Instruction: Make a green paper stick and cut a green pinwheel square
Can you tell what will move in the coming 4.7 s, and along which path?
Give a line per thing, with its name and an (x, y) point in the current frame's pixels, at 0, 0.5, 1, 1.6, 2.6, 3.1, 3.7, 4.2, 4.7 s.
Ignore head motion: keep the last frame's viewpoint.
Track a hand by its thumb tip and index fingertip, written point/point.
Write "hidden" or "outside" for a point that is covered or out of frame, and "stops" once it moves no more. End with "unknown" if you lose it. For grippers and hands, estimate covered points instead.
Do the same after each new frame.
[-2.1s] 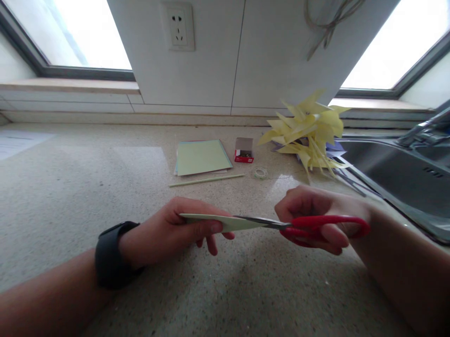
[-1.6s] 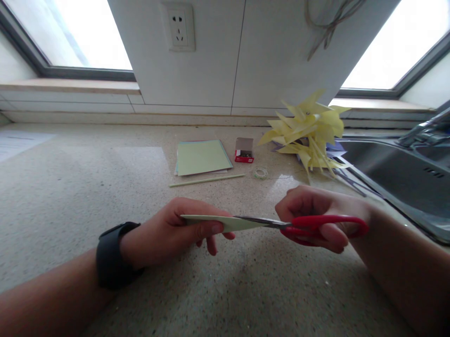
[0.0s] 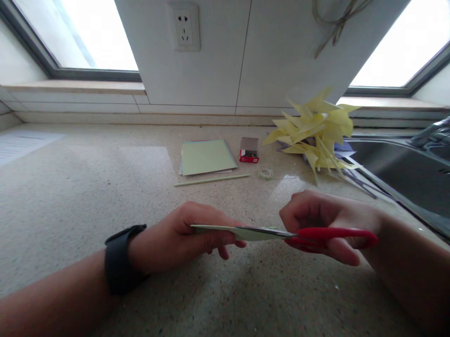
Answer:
red-handled scissors: (306, 237) (304, 240) (301, 243) (299, 245) (298, 245) (299, 245) (296, 243) (300, 242) (298, 195)
folded green paper square: (239, 232) (239, 235) (239, 237) (239, 238) (239, 238) (239, 238) (237, 236) (239, 233) (233, 221)
left hand: (238, 238)/(252, 247) (238, 244)/(255, 248) (238, 246)/(261, 249) (236, 247)/(263, 241) (237, 245)/(262, 235) (235, 246)/(260, 234) (234, 241)/(261, 229) (238, 241)/(261, 224) (237, 234)/(259, 212)
right hand: (338, 273)/(313, 244) (331, 274)/(310, 247) (328, 283)/(305, 252) (334, 292)/(304, 256) (326, 284)/(302, 258) (326, 282)/(305, 256) (307, 273)/(301, 254) (327, 287)/(306, 247) (320, 220)/(294, 213)

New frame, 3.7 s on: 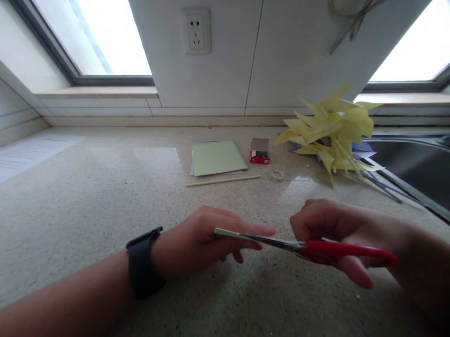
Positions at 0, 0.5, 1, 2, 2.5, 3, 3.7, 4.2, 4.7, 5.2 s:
red-handled scissors: (315, 248) (319, 247) (318, 198) (300, 171) (296, 173) (289, 176) (297, 178) (305, 177) (315, 175) (317, 171)
folded green paper square: (253, 239) (255, 235) (249, 223) (245, 200) (241, 199) (241, 200) (247, 203) (250, 225) stops
left hand: (250, 243)/(278, 232) (255, 243)/(278, 227) (253, 236)/(276, 215) (247, 222)/(265, 192) (243, 219)/(261, 196) (243, 219)/(262, 189) (243, 221)/(248, 183) (242, 212)/(229, 205) (239, 208)/(225, 207) (237, 207)/(225, 205)
right hand: (330, 280)/(321, 260) (353, 296)/(325, 253) (345, 225)/(312, 217) (266, 199)/(282, 184) (264, 201)/(281, 185) (260, 205)/(273, 189) (267, 203)/(284, 191) (274, 202)/(283, 189) (279, 200)/(289, 186) (281, 197)/(291, 184)

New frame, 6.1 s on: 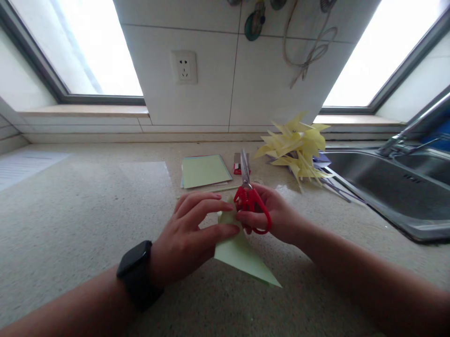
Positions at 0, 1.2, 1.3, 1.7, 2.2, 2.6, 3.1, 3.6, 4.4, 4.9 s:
red-handled scissors: (248, 194) (298, 223) (300, 222) (301, 223) (301, 222) (300, 222) (300, 228) stops
folded green paper square: (238, 248) (218, 223) (219, 223) (219, 223) (223, 224) (224, 226) (229, 232) stops
left hand: (224, 228)/(238, 231) (225, 228)/(229, 232) (226, 229)/(230, 234) (223, 228)/(230, 232) (222, 231)/(237, 213) (216, 224)/(237, 212) (221, 231)/(244, 224) (223, 235)/(246, 227) (227, 239)/(249, 227) (228, 241)/(248, 239)
right hand: (235, 222)/(239, 206) (322, 238)/(299, 230) (321, 238)/(299, 230) (322, 239)/(301, 232) (320, 236)/(300, 233) (319, 233)/(302, 231) (322, 243)/(301, 235) (320, 246)/(303, 239) (318, 246)/(305, 235) (319, 249)/(302, 238)

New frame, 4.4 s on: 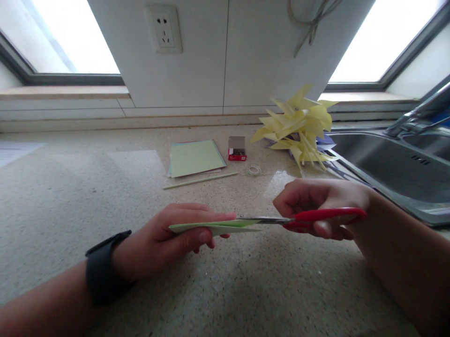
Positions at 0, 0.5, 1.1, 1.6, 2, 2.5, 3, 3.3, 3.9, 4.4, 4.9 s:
red-handled scissors: (301, 219) (300, 222) (294, 227) (291, 230) (296, 225) (293, 228) (290, 233) (290, 235) (287, 235) (286, 235) (300, 207)
folded green paper square: (217, 227) (218, 229) (220, 234) (225, 237) (231, 231) (234, 235) (236, 239) (237, 239) (237, 240) (238, 240) (229, 220)
left hand: (213, 236)/(240, 221) (214, 239)/(239, 235) (215, 242)/(244, 225) (221, 245)/(251, 229) (214, 237)/(241, 220) (217, 241)/(245, 224) (221, 245)/(249, 224) (222, 246)/(249, 225) (221, 247)/(249, 227) (221, 245)/(249, 226) (214, 226)/(237, 205)
right hand: (326, 243)/(308, 228) (328, 246)/(304, 230) (314, 254)/(301, 235) (315, 258)/(297, 237) (325, 251)/(300, 232) (313, 254)/(301, 233) (313, 259)/(296, 238) (319, 266)/(296, 238) (310, 265)/(294, 239) (303, 269)/(294, 240) (323, 222)/(300, 217)

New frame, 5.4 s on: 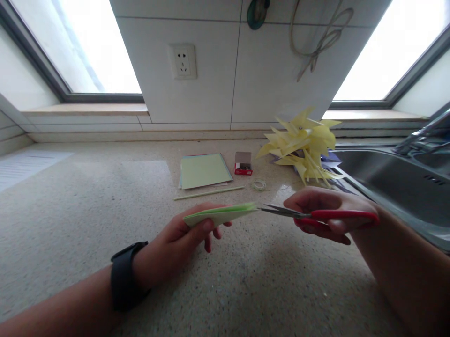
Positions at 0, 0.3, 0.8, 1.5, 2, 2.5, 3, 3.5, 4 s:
red-handled scissors: (315, 216) (311, 218) (306, 218) (308, 219) (306, 220) (306, 219) (306, 221) (304, 227) (307, 229)
folded green paper square: (219, 214) (216, 211) (216, 213) (215, 212) (215, 214) (216, 214) (219, 219) (223, 226) (224, 231)
left hand: (212, 221)/(231, 215) (212, 217)/(226, 224) (210, 217)/(224, 223) (208, 214)/(223, 219) (210, 214)/(221, 221) (210, 214)/(221, 223) (214, 219)/(225, 219) (220, 228)/(234, 231) (220, 233)/(238, 237)
right hand: (345, 233)/(314, 228) (341, 234)/(309, 233) (327, 236)/(304, 235) (333, 239)/(307, 235) (326, 237)/(306, 235) (326, 237)/(306, 235) (324, 235)/(308, 236) (326, 243)/(307, 242) (337, 248)/(314, 239)

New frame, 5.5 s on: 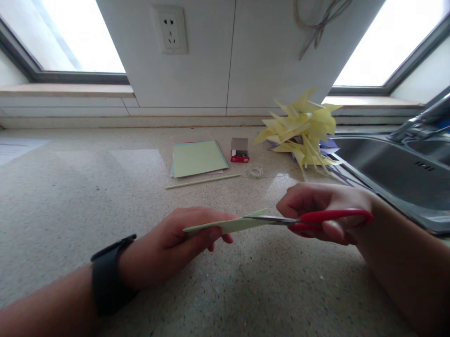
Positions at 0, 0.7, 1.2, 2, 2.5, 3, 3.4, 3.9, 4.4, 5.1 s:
red-handled scissors: (305, 221) (306, 223) (302, 226) (299, 234) (299, 239) (299, 243) (298, 247) (296, 248) (295, 247) (286, 179)
folded green paper square: (228, 225) (228, 227) (230, 231) (232, 235) (235, 243) (237, 244) (239, 247) (239, 247) (239, 248) (230, 220)
left hand: (221, 232)/(242, 235) (221, 233)/(243, 239) (222, 237)/(243, 244) (219, 249)/(250, 222) (220, 256)/(254, 231) (224, 260)/(256, 235) (225, 265)/(258, 237) (226, 264)/(260, 237) (226, 261)/(259, 235) (217, 242)/(242, 205)
right hand: (337, 243)/(313, 229) (333, 245)/(314, 230) (331, 254)/(306, 235) (334, 264)/(306, 241) unknown

